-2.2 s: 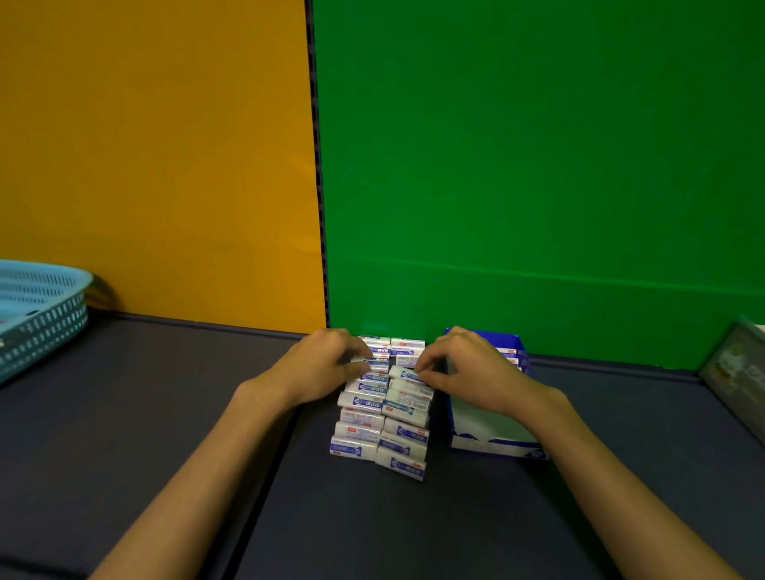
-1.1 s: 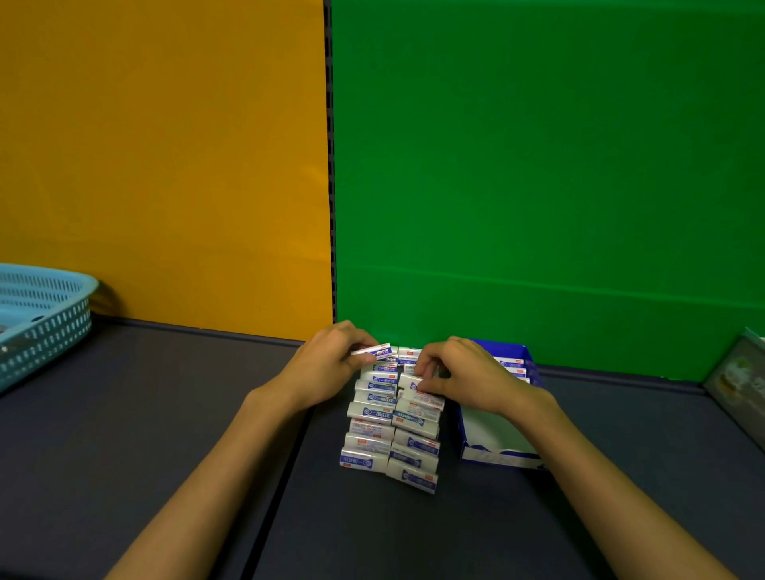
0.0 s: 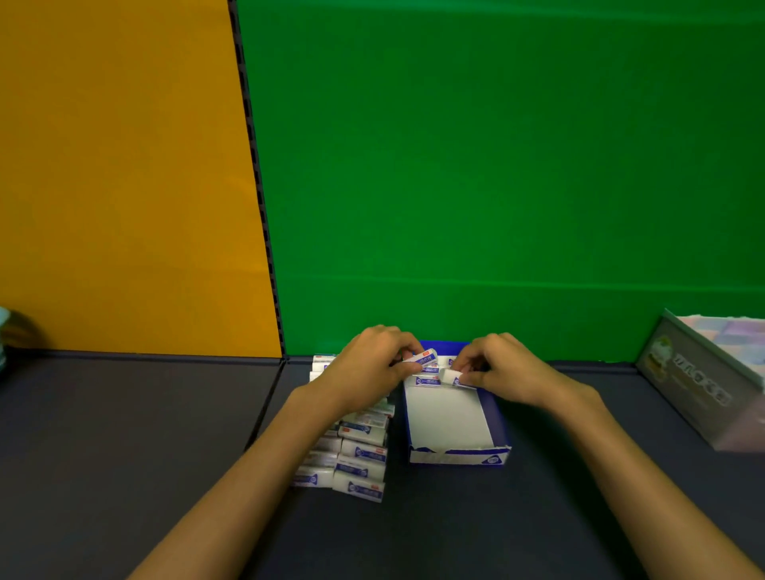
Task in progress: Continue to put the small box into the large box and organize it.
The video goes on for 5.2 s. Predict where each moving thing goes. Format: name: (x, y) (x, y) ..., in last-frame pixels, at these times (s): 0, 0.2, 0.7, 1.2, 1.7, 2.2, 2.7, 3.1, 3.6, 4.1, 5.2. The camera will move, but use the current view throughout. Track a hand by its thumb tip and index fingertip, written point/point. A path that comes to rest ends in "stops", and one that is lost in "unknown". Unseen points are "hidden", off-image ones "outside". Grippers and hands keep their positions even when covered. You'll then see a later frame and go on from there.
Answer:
small white and blue box: (420, 359) (431, 368) (427, 389) stops
small white and blue box: (454, 378) (458, 386) (462, 391) stops
small white and blue box: hidden hidden hidden hidden hidden hidden (332, 402) (326, 403) (327, 401) (323, 383) (388, 356)
small white and blue box: (367, 418) (367, 418) (367, 418) (367, 418) (367, 418) (367, 418) (367, 418) (367, 418) (363, 419) (362, 421) (424, 371)
left hand: (421, 363)/(421, 353) (433, 369)/(432, 360) (423, 386)/(424, 380) (424, 386)/(426, 375) (431, 376)/(419, 373) (422, 364)/(425, 343) (335, 383)/(341, 374) (324, 398)/(331, 383) (317, 398)/(328, 388) (318, 385)/(323, 376) (388, 356)/(393, 342)
right hand: (463, 379)/(452, 374) (461, 380)/(451, 375) (462, 386)/(455, 380) (463, 383)/(457, 378) (461, 373)/(451, 371) (450, 373)/(440, 369) (387, 385)/(381, 380) (362, 406)/(362, 406) (363, 421)/(360, 412) (363, 419)/(355, 413) (426, 390)/(423, 367)

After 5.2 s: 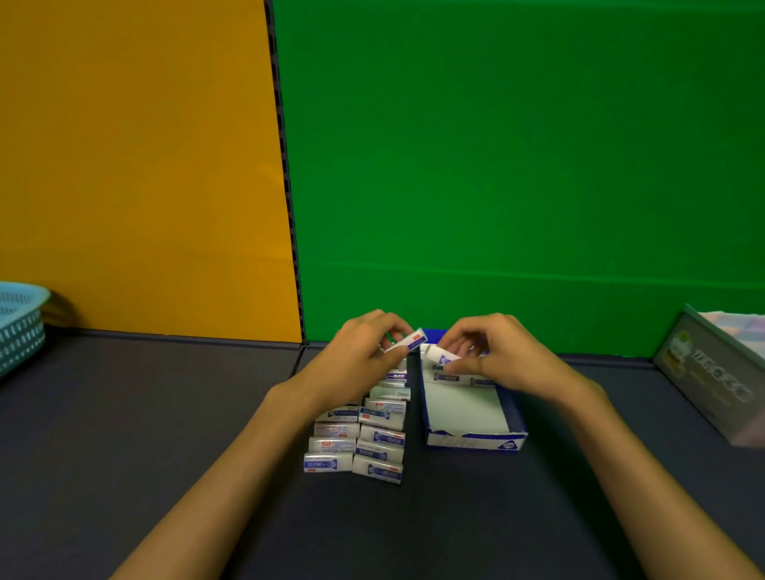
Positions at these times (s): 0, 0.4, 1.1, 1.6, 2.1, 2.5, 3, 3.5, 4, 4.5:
small white and blue box: (408, 342) (454, 371) (452, 388) (451, 388) (450, 389) (450, 389) hidden hidden hidden hidden
small white and blue box: (442, 358) (477, 383) (480, 391) stops
small white and blue box: (341, 414) (341, 414) (341, 414) (341, 414) (341, 414) (341, 414) (341, 414) (341, 413) (340, 402) (357, 385)
small white and blue box: (382, 419) (382, 419) (382, 419) (382, 419) (382, 419) (382, 419) (382, 419) (380, 416) (379, 412) (405, 382)
left hand: (409, 341)/(413, 329) (451, 369)/(454, 358) (432, 375)/(437, 376) (429, 371)/(433, 371) (433, 372)/(438, 366) (437, 364)/(439, 366) (378, 367)/(381, 358) (346, 416)/(345, 401) (353, 414)/(353, 396) (370, 395)/(372, 377)
right hand: (444, 376)/(442, 354) (479, 387)/(470, 376) (478, 394)/(470, 380) (477, 391)/(476, 380) (480, 391)/(474, 380) (481, 390)/(473, 378) (426, 370)/(416, 366) (377, 415)/(378, 401) (376, 421)/(374, 400) (394, 399)/(400, 373)

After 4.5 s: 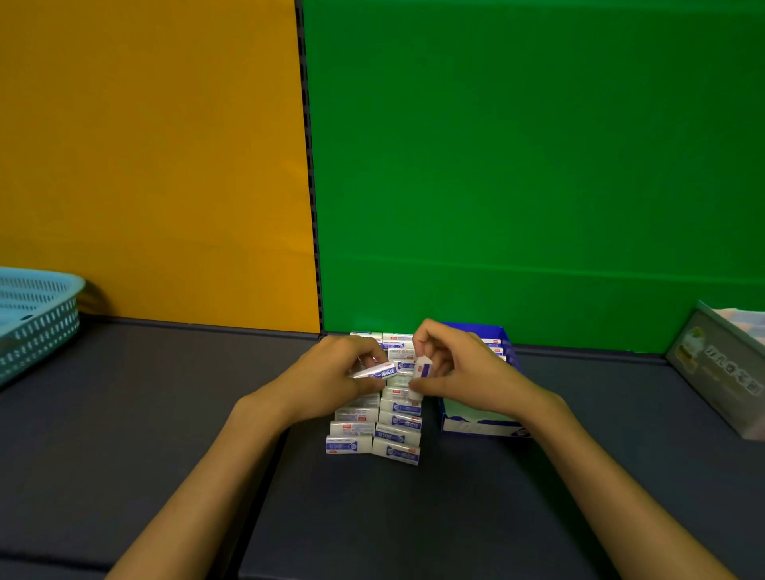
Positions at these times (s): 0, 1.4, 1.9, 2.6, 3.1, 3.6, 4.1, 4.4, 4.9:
small white and blue box: (375, 372) (461, 384) stops
small white and blue box: (422, 368) (497, 386) (497, 389) stops
small white and blue box: (361, 401) (361, 401) (361, 401) (361, 401) (361, 401) (361, 401) (359, 409) (352, 383) (355, 360)
small white and blue box: (400, 408) (400, 408) (400, 408) (400, 408) (400, 408) (400, 408) (395, 421) (394, 423) (404, 396)
left hand: (388, 381)/(389, 364) (465, 381)/(468, 366) (461, 379)/(465, 369) (465, 366)/(463, 350) (385, 379)/(389, 361) (360, 412)/(364, 397) (361, 405)/(355, 397) (355, 394)/(348, 376) (364, 366)/(368, 343)
right hand: (411, 385)/(417, 360) (491, 387)/(491, 377) (490, 389)/(486, 377) (483, 380)/(478, 367) (418, 378)/(412, 368) (401, 403)/(396, 400) (397, 417)/(400, 407) (395, 420)/(398, 410) (400, 401)/(396, 381)

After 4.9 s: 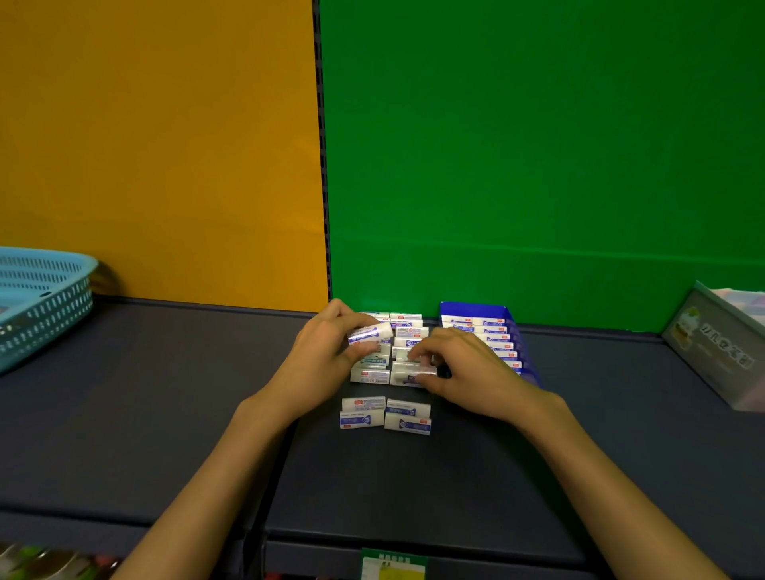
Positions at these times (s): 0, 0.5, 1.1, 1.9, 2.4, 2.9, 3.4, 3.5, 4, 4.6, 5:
small white and blue box: (369, 334) (363, 314) (375, 328) (422, 319) (476, 342) (475, 368) (472, 372) (472, 373) (472, 374) (475, 373) (468, 373)
small white and blue box: (415, 368) (422, 363) (424, 343) (474, 340) (501, 371) (503, 374) (502, 373) (502, 373) (504, 374) (505, 374) hidden
left hand: (377, 340)/(380, 319) (373, 320)/(379, 303) (384, 323)/(362, 322) (425, 311)/(436, 309) (481, 339)/(479, 332) (483, 360)/(477, 349) (470, 355)/(469, 349) (469, 357)/(464, 348) (465, 360)/(459, 351) (472, 354)/(475, 345) (391, 322)/(391, 310)
right hand: (410, 374)/(406, 355) (419, 372)/(415, 355) (424, 346)/(416, 313) (481, 342)/(472, 334) (512, 363)/(492, 357) (510, 367)/(496, 357) (512, 367)/(505, 363) (512, 366)/(507, 362) (512, 369)/(507, 356) (510, 368)/(510, 361) (466, 337)/(457, 331)

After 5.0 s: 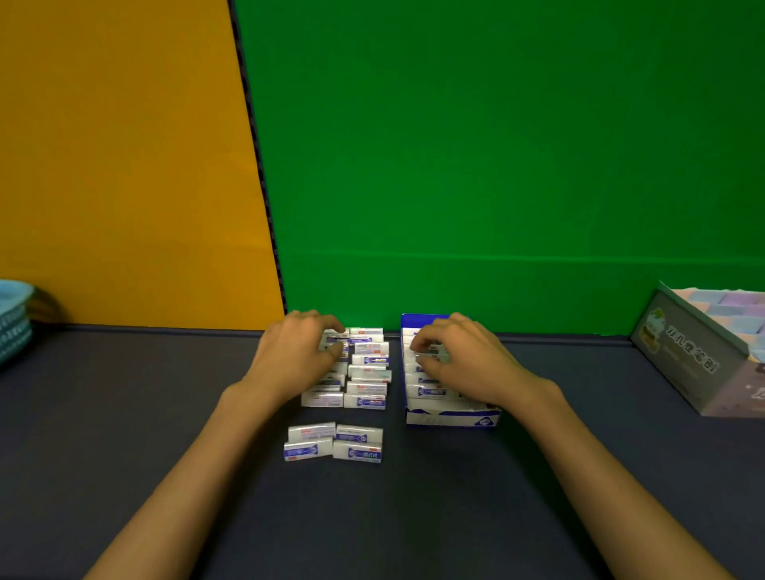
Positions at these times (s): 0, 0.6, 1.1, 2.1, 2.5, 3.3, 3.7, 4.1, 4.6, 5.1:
small white and blue box: hidden (333, 347) (335, 349) (320, 330) (336, 332) (410, 348) (436, 361) (434, 391) (438, 402) (439, 401)
small white and blue box: hidden (365, 348) (367, 350) (373, 340) (387, 331) (454, 354) (458, 391) (459, 399) stops
left hand: (342, 341)/(343, 327) (323, 340)/(325, 340) (333, 345)/(332, 340) (320, 327)/(326, 318) (340, 331)/(344, 320) (413, 346)/(416, 337) (431, 362)/(434, 347) (427, 385)/(425, 382) (426, 394)/(430, 387) (427, 391)/(431, 383)
right hand: (418, 353)/(410, 347) (372, 335)/(366, 332) (366, 345)/(367, 340) (371, 347)/(363, 327) (383, 346)/(378, 321) (443, 356)/(439, 350) (453, 396)/(454, 385) (458, 403)/(457, 392) stops

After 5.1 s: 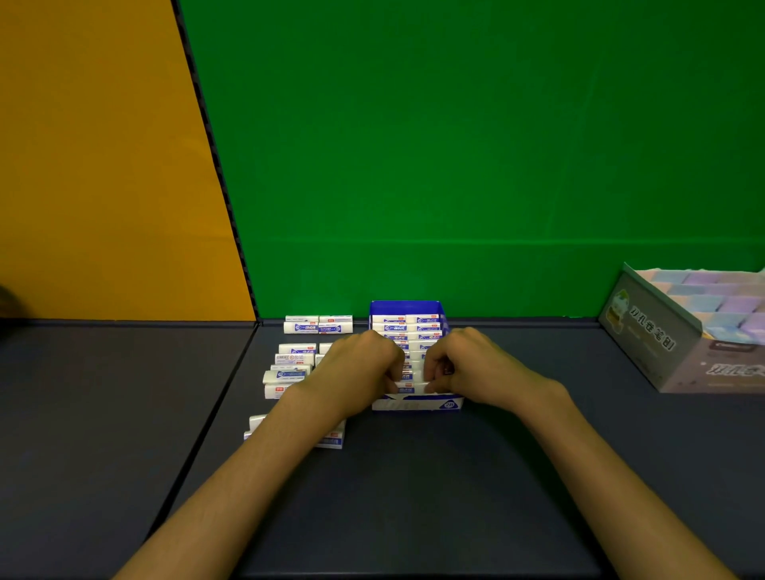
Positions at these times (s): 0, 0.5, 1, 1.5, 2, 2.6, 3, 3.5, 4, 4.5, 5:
small white and blue box: (301, 326) (301, 326) (301, 326) (302, 332) (293, 319) (336, 316) (377, 328) (401, 377) (403, 389) stops
small white and blue box: (336, 326) (336, 326) (336, 326) (334, 330) (329, 324) (379, 311) (409, 354) (423, 386) (427, 391) stops
left hand: (393, 378)/(397, 370) (348, 331)/(343, 315) (293, 327)/(295, 315) (306, 333)/(303, 317) (297, 320)/(293, 310) (339, 316)/(341, 302) (382, 330)/(380, 318) (398, 382)/(402, 361) (393, 381)/(406, 373) (391, 386)/(402, 380) (391, 383)/(392, 371)
right hand: (427, 389)/(426, 380) (391, 343)/(392, 338) (344, 323)/(342, 319) (328, 332)/(331, 318) (324, 330)/(322, 313) (373, 327)/(371, 310) (405, 360)/(407, 349) (428, 393)/(423, 378) (434, 394)/(424, 383) stops

